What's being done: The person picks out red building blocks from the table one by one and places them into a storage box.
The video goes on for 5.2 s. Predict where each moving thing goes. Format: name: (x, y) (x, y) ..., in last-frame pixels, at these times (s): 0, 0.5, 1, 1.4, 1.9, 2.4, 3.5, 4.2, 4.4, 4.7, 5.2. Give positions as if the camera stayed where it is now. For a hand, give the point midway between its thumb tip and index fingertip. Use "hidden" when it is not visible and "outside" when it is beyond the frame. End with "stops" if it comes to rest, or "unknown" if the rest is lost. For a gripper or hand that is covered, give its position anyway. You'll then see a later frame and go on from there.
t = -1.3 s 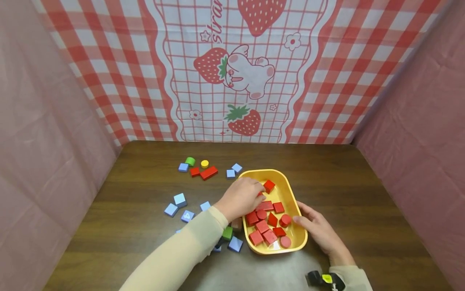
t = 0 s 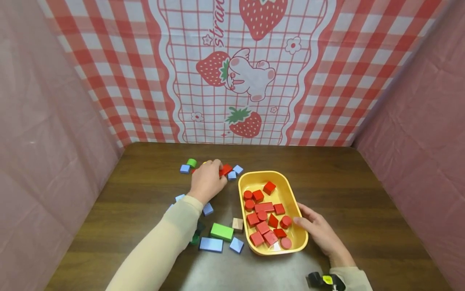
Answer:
yellow storage box: (273, 213) (273, 213) (273, 213) (273, 213) (273, 213) (273, 213) (273, 212) (261, 214) stops
long red rectangular block: (224, 171) (264, 195) (269, 203) (268, 204) (270, 202) (269, 201) (267, 198) stops
left hand: (227, 173) (265, 197) (270, 207) (269, 206) (269, 208) (268, 208) (272, 207) (252, 192) (224, 172) (206, 172) (205, 179)
right hand: (296, 209) (296, 209) (296, 209) (295, 209) (296, 209) (296, 209) (296, 209) (285, 212) stops

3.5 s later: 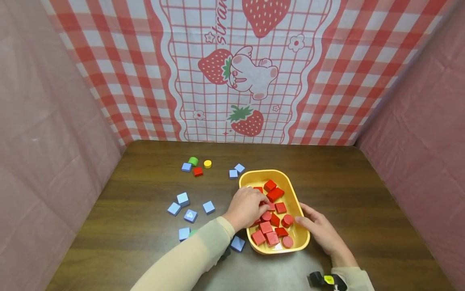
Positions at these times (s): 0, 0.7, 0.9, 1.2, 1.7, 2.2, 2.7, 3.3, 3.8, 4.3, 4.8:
yellow storage box: (275, 211) (263, 213) stops
flat red square block: (198, 172) (198, 172) (199, 172) (200, 171) (201, 176) (201, 177) (201, 177) (201, 177) (201, 176) (200, 175) (249, 194)
left hand: (273, 206) (254, 192) (225, 171) (208, 171) (206, 178) (206, 180) (206, 177) (206, 177) (207, 178) (206, 175) (255, 198)
right hand: (297, 209) (287, 211) stops

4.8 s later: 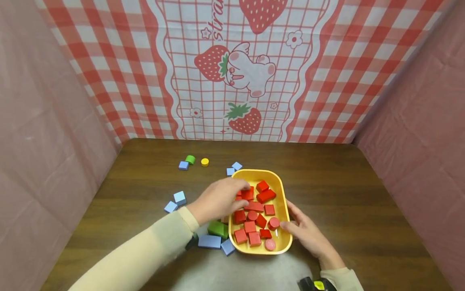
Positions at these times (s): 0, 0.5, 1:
flat red square block: (246, 193) (270, 231) (279, 235)
left hand: (252, 197) (272, 236) (278, 239)

